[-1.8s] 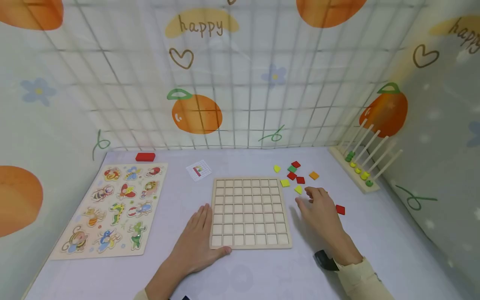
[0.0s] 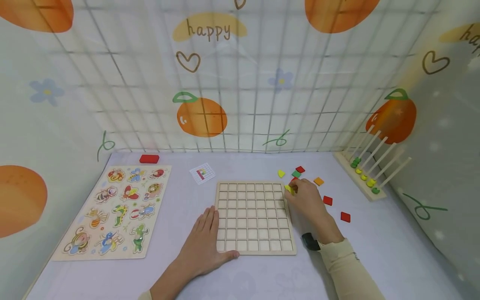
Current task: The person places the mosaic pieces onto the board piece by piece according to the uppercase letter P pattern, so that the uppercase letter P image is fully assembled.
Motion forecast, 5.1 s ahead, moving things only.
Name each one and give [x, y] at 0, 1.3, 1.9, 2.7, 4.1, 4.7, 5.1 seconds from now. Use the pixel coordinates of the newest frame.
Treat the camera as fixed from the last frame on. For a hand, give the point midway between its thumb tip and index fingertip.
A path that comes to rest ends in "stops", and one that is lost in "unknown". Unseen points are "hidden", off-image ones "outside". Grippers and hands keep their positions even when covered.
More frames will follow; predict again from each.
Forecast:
yellow square mosaic tile: [289, 188] [259, 193] stops
right hand: [287, 189] [256, 194] [254, 195] [254, 196] [303, 182] [320, 184] [319, 183]

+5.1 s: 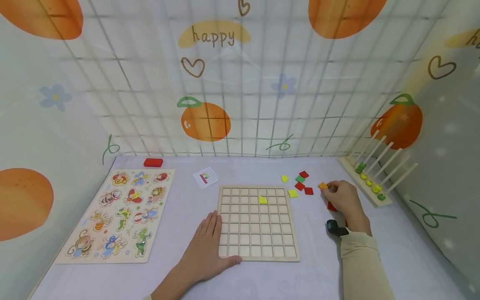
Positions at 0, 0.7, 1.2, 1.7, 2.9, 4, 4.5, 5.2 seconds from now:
orange square mosaic tile: [323, 186] [305, 182] [288, 183] [270, 187] [253, 198] stops
right hand: [323, 188] [306, 185] [288, 187] [270, 190] [253, 201] [252, 201] [275, 190] [307, 191]

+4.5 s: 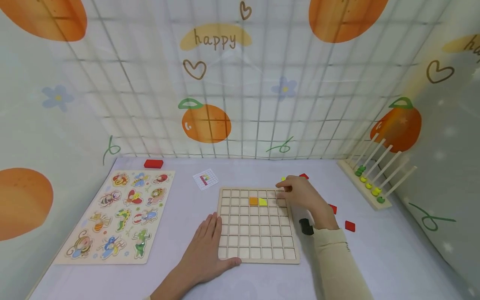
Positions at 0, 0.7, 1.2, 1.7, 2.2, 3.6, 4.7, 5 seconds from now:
red square mosaic tile: [308, 193] [308, 193] [308, 194] [309, 192] [304, 188] [270, 190] [243, 197] [243, 199]
right hand: [275, 192] [307, 193] [308, 194] [309, 195] [306, 191] [271, 193] [242, 200] [242, 201]

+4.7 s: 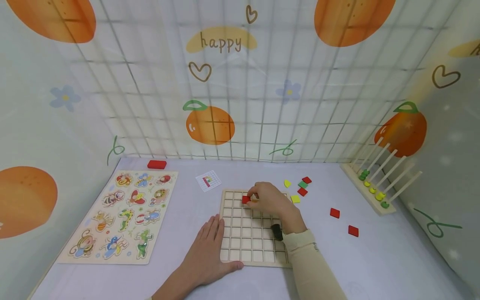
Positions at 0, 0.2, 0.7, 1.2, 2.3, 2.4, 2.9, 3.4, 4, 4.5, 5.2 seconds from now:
right hand: [245, 202] [245, 203] [247, 204] [246, 204] [245, 205] [245, 205] [247, 201] [266, 194] [299, 191] [303, 194] [303, 194]

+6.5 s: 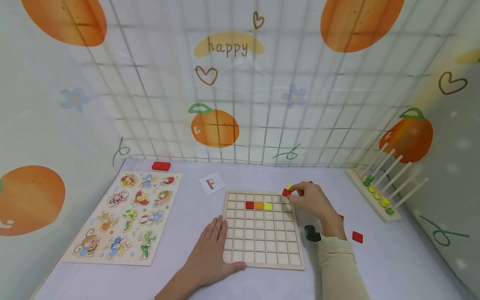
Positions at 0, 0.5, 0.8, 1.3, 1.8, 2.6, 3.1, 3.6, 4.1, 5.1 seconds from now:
red square mosaic tile: [287, 193] [265, 200] [257, 204] [249, 213] stops
right hand: [288, 195] [266, 202] [258, 207] [250, 213] [251, 215] [249, 216] [249, 215] [248, 215] [264, 206] [341, 217]

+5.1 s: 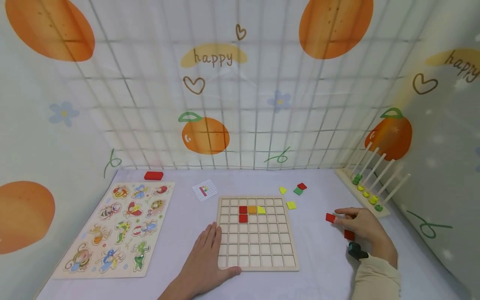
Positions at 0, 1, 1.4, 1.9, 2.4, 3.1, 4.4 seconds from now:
red square mosaic tile: [330, 217] [329, 212] [320, 208] [298, 206] [275, 209] [250, 218] [242, 227]
right hand: [332, 217] [331, 215] [321, 211] [300, 208] [277, 212] [251, 220] [243, 229]

